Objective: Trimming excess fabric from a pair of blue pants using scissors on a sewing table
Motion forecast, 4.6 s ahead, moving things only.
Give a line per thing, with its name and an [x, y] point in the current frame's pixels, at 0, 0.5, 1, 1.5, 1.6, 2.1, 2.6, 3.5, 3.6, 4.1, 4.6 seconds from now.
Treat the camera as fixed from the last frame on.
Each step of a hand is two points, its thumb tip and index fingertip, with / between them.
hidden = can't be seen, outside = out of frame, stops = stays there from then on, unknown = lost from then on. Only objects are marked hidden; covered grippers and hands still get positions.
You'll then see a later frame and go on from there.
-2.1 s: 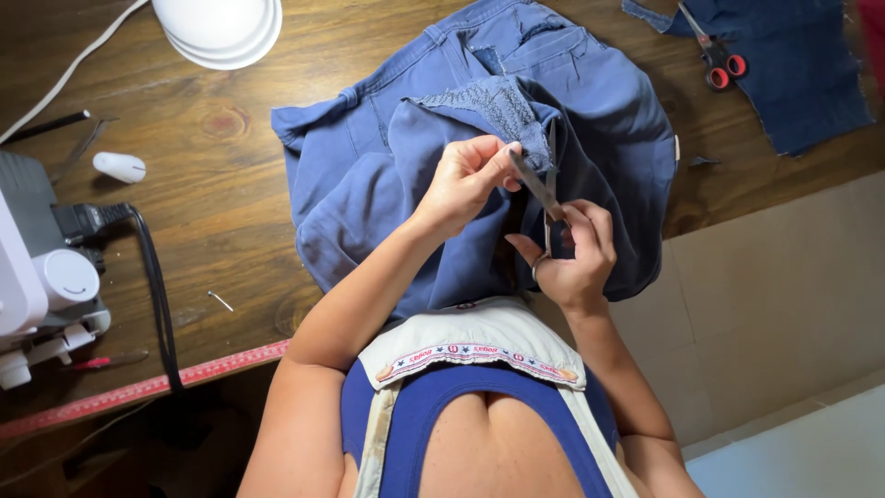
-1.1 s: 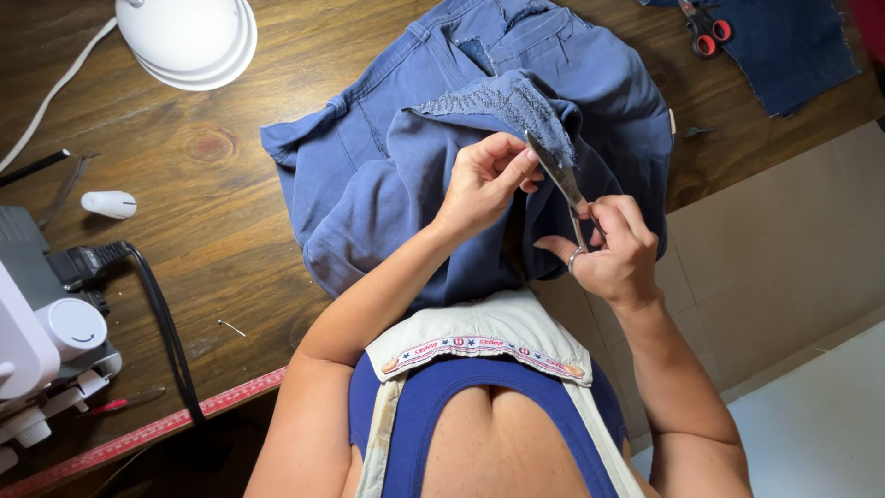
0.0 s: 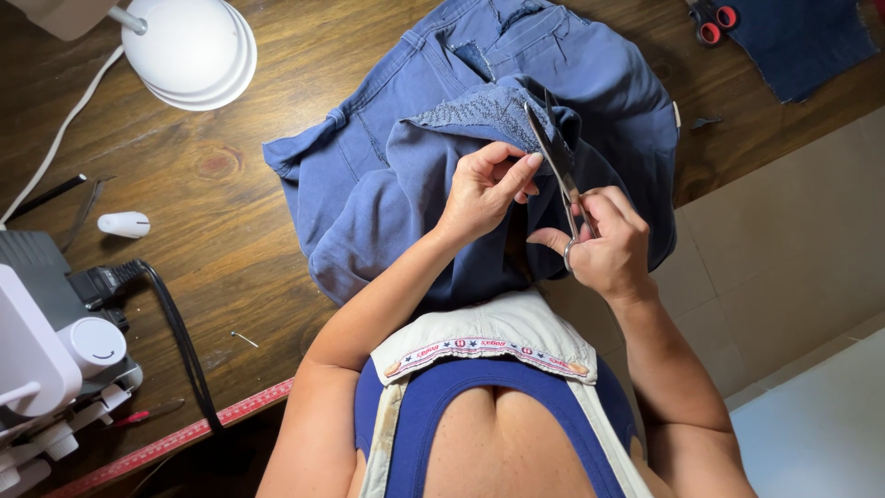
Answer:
blue pants: [473, 152] [480, 149] [483, 152] [485, 150] [485, 150] [488, 151] [491, 159] [484, 176] [484, 176] [439, 202] [431, 181]
silver metal scissors: [564, 177] [555, 169] [556, 169] [550, 167] [549, 165] [650, 126] [683, 71] [701, 56] [695, 61] [688, 54] [688, 54]
left hand: [538, 159]/[537, 163] [526, 147]/[525, 169] [525, 153]/[528, 167] [524, 156]/[527, 170] [523, 157]/[525, 171] [506, 146]/[507, 154] [410, 189]/[424, 202] [497, 138]/[457, 107] [541, 171]/[512, 102] [491, 119]/[470, 90] [488, 87]/[480, 74]
right hand: [535, 228]/[578, 212] [517, 223]/[567, 208] [517, 222]/[567, 208] [510, 219]/[559, 204] [507, 220]/[556, 203] [566, 164]/[602, 153] [639, 113]/[682, 93] [709, 106]/[712, 55] [716, 102]/[709, 59] [494, 82]/[489, 53] [498, 63]/[498, 66]

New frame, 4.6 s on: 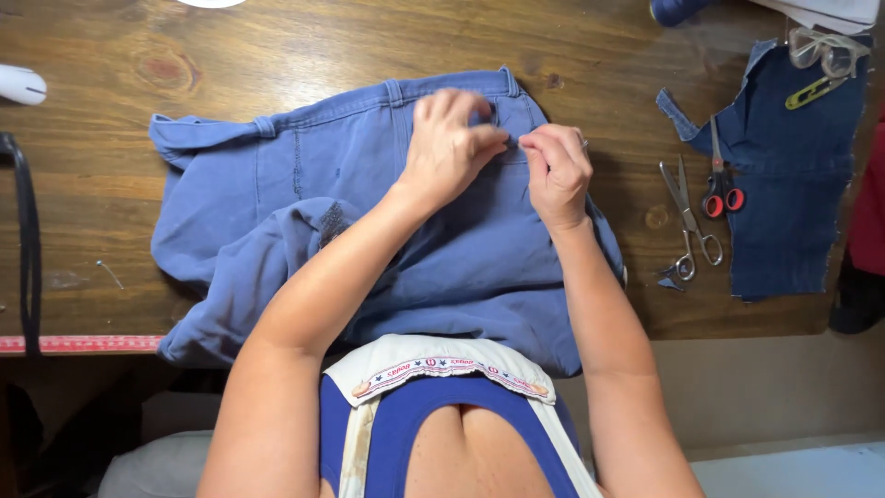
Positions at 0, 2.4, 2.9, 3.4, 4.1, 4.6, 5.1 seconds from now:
blue pants: [394, 221] [475, 199] [417, 231] [433, 239] [435, 239] [436, 241] [423, 295]
right hand: [522, 139]/[521, 141] [628, 29]/[686, 22] [610, 72]/[637, 60] [576, 132]/[580, 125] [585, 119]/[587, 116] [579, 111]/[588, 112] [440, 306]/[432, 276]

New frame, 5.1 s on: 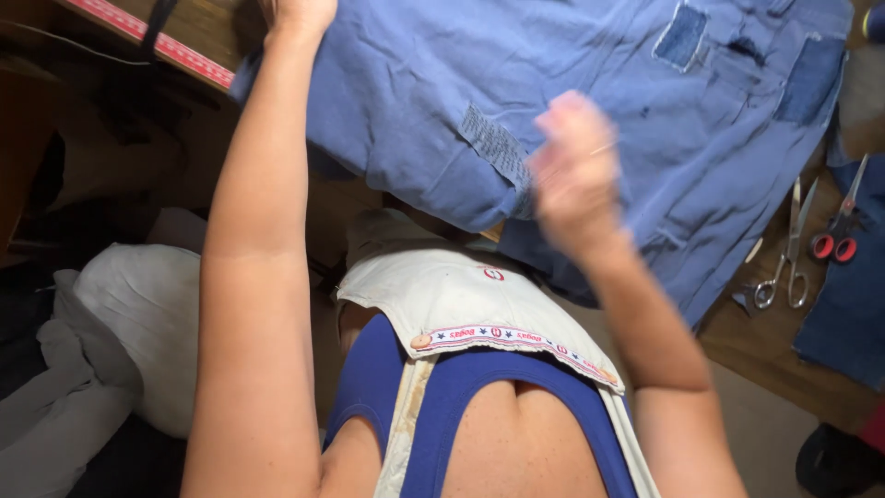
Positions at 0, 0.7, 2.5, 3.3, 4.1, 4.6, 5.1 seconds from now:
blue pants: [539, 118] [617, 135] [586, 107] [560, 134] [561, 135] [560, 142] [559, 134]
left hand: outside [527, 266]/[565, 239] outside [459, 172]/[425, 150] [516, 203]/[526, 189] [516, 201]/[519, 190] [522, 195]/[527, 179]
right hand: [538, 152]/[544, 120] [490, 210]/[508, 163] [647, 114]/[667, 119] [591, 277]/[596, 261] [531, 207]/[534, 202] [528, 212]/[537, 201] outside

